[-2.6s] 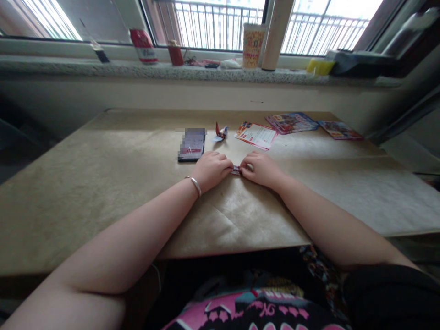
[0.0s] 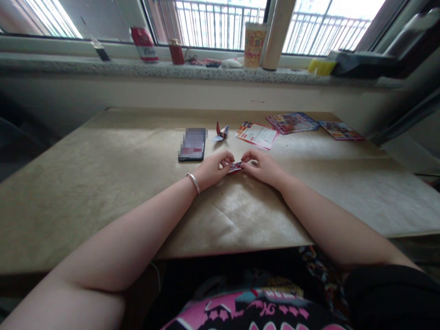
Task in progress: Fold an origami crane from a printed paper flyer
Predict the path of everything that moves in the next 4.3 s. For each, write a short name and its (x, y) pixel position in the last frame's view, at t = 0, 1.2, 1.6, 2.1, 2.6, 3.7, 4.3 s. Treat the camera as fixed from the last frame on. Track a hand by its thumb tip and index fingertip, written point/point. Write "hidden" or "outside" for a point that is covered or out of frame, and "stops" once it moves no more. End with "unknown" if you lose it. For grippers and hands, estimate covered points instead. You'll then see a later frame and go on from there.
colorful printed paper origami crane: (236, 167) (236, 157) (237, 160) (238, 162) stops
left hand: (230, 166)/(233, 164) (236, 160)/(234, 158) (235, 161)/(236, 160) (237, 165)/(237, 165) (235, 175)/(237, 175) (235, 170)/(236, 167) (234, 170)/(238, 157)
right hand: (242, 166)/(242, 163) (236, 162)/(237, 160) (237, 162)/(240, 163) (239, 165)/(242, 167) (240, 174)/(241, 174) (239, 170)/(242, 168) (237, 171)/(239, 167)

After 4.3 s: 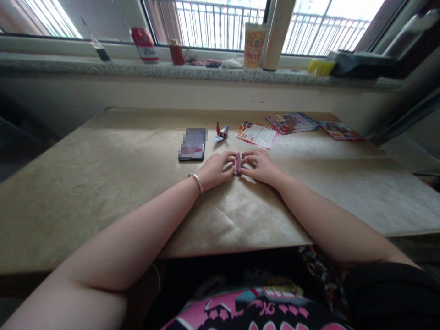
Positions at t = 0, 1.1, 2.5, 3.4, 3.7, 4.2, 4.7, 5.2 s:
left hand: (234, 170)/(238, 157) (239, 164)/(235, 168) (236, 169)/(232, 172) (238, 166)/(236, 164) (235, 163)/(234, 165) (238, 169)/(236, 168) (240, 173)/(236, 173) (242, 174)/(237, 176)
right hand: (237, 171)/(240, 167) (235, 170)/(239, 172) (238, 173)/(240, 170) (240, 169)/(243, 169) (239, 169)/(239, 164) (242, 164)/(242, 163) (241, 167)/(238, 165) (244, 170)/(244, 169)

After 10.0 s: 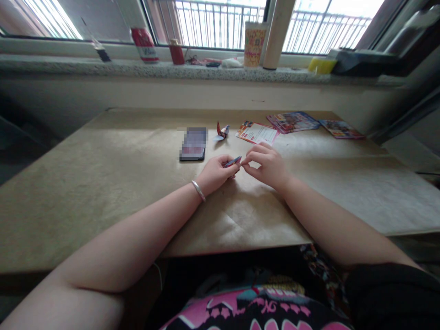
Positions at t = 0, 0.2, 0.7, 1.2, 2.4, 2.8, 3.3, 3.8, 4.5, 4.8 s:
left hand: (244, 166)/(237, 170) (244, 164)/(237, 168) (245, 164)/(239, 165) (245, 163)/(238, 165) (242, 162)/(237, 163) (242, 163)/(237, 164) (243, 160)/(238, 164) (245, 162)/(240, 163) (244, 161)/(236, 160) (244, 163)/(239, 159)

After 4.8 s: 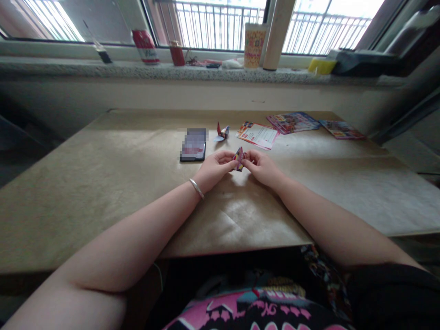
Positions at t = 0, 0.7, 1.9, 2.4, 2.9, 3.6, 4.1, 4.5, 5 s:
left hand: (244, 163)/(239, 159) (241, 163)/(232, 159) (239, 163)/(233, 163) (234, 162)/(229, 162) (241, 163)/(236, 159) (238, 159)/(234, 160) (233, 157)/(230, 160) (238, 160)/(232, 162) (240, 159)/(236, 161)
right hand: (238, 160)/(243, 164) (236, 166)/(238, 166) (242, 155)/(243, 161) (238, 162)/(245, 162) (241, 159)/(246, 161) (241, 160)/(246, 160) (244, 156)/(248, 156) (239, 159)/(242, 155) (238, 158)/(240, 161)

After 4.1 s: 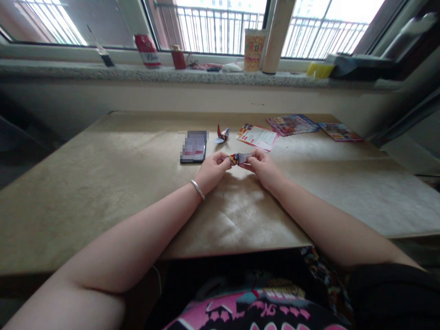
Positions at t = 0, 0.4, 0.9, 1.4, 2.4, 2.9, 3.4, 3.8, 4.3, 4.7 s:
left hand: (233, 159)/(230, 162) (238, 162)/(232, 164) (240, 161)/(236, 163) (239, 158)/(238, 162) (239, 156)/(234, 162) (237, 153)/(231, 161) (233, 150)/(229, 157) stops
right hand: (244, 158)/(248, 158) (239, 161)/(242, 157) (238, 160)/(240, 163) (238, 160)/(240, 163) (238, 159)/(242, 162) (241, 157)/(242, 157) stops

